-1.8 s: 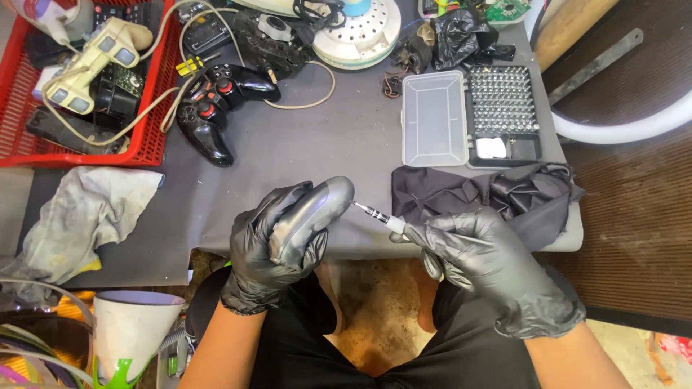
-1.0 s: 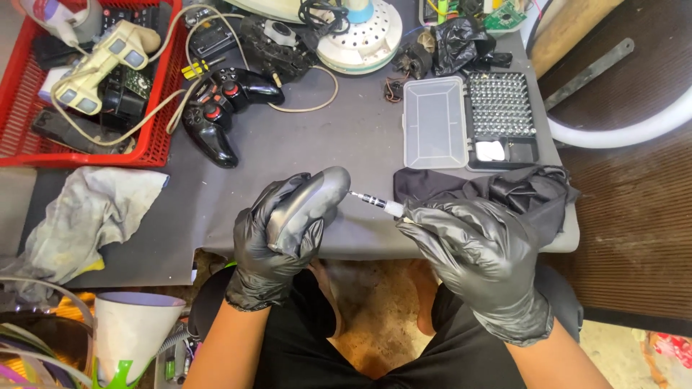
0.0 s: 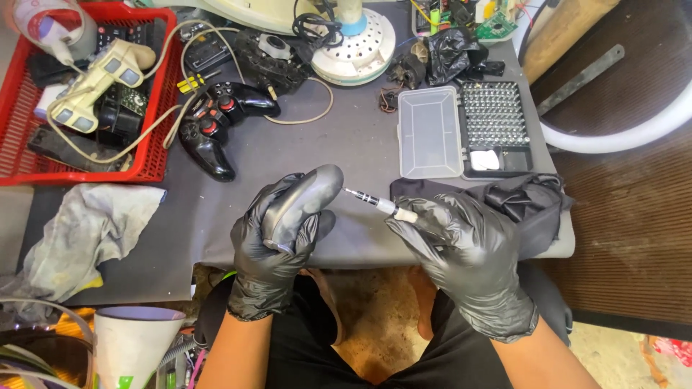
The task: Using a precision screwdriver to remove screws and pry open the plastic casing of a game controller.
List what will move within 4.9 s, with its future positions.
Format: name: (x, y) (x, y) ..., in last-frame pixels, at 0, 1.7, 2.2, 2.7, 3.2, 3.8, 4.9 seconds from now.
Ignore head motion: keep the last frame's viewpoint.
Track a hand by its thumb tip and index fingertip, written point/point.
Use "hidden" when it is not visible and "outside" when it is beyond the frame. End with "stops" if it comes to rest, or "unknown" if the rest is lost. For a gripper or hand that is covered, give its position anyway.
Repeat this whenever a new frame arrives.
left hand: (317, 214)/(289, 186) (332, 225)/(294, 190) (336, 229)/(295, 189) (342, 233)/(296, 188) (350, 237)/(301, 188) (347, 234)/(301, 189) (325, 219)/(297, 195)
right hand: (408, 225)/(427, 198) (407, 223)/(398, 212) (406, 225)/(409, 219) (408, 218)/(413, 207) (410, 224)/(407, 213) (399, 230)/(411, 220) (399, 234)/(422, 218)

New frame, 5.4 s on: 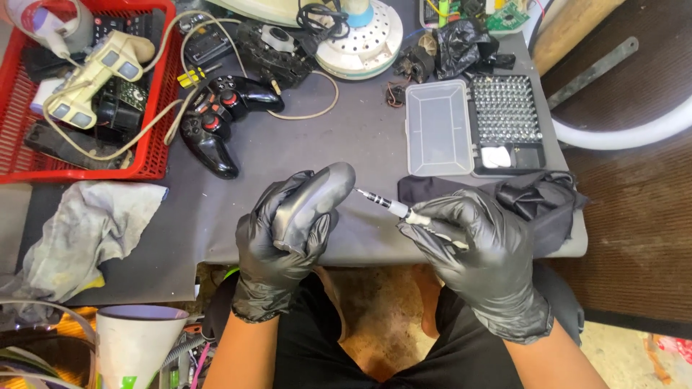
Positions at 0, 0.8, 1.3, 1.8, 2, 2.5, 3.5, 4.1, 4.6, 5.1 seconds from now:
dark grey game controller: (313, 204) (311, 198) (335, 210) (333, 203) (318, 201) (366, 206) (378, 183) (350, 197) (341, 212) (349, 219)
precision screwdriver: (409, 214) (417, 201) (401, 183) (404, 190) (450, 180) (537, 156) (482, 166) (389, 169) (383, 176) (390, 171)
left hand: (332, 215)/(302, 189) (329, 212)/(292, 183) (355, 228)/(320, 179) (350, 218)/(318, 187) (356, 219)/(321, 198) (353, 198)/(353, 170) (373, 150)/(371, 135) (346, 168)/(336, 154) (354, 184)/(345, 163) (342, 196)/(344, 161)
right hand: (408, 218)/(421, 215) (424, 217)/(426, 200) (383, 208)/(388, 207) (396, 201)/(399, 189) (445, 200)/(460, 195) (534, 170)/(542, 160) (487, 184)/(490, 161) (408, 210)/(397, 162) (377, 195)/(403, 164) (390, 199)/(395, 151)

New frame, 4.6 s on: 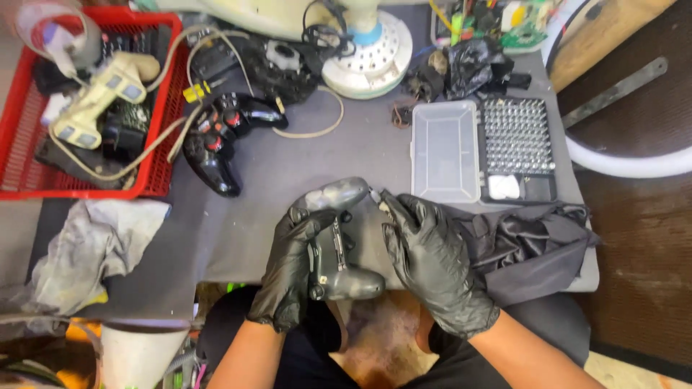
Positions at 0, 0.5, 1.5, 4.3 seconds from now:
dark grey game controller: (333, 242) (341, 250) (372, 243) hidden
precision screwdriver: (381, 202) (385, 202) (395, 208) (395, 208)
left hand: (347, 215)/(341, 189) (334, 228)/(340, 186) (350, 261)/(350, 210) unknown
right hand: (373, 222)/(401, 191) (383, 234)/(392, 181) (385, 248)/(386, 225) (536, 185)/(541, 186)

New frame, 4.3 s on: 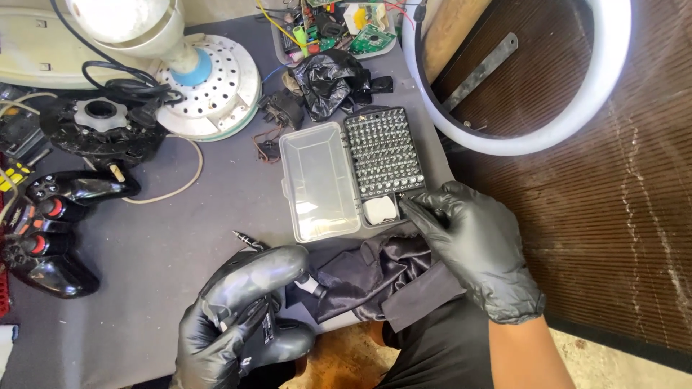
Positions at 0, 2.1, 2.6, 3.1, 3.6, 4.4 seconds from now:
dark grey game controller: hidden (200, 303) (205, 339) (201, 363) (211, 357) (217, 350)
precision screwdriver: (297, 278) (271, 258) (271, 257) (268, 278) (298, 292) (293, 297)
right hand: (412, 214)/(420, 210) (273, 282)/(276, 278) (286, 281)/(280, 261) (295, 288)/(279, 270) (300, 303)/(300, 286) (297, 302)/(293, 291)

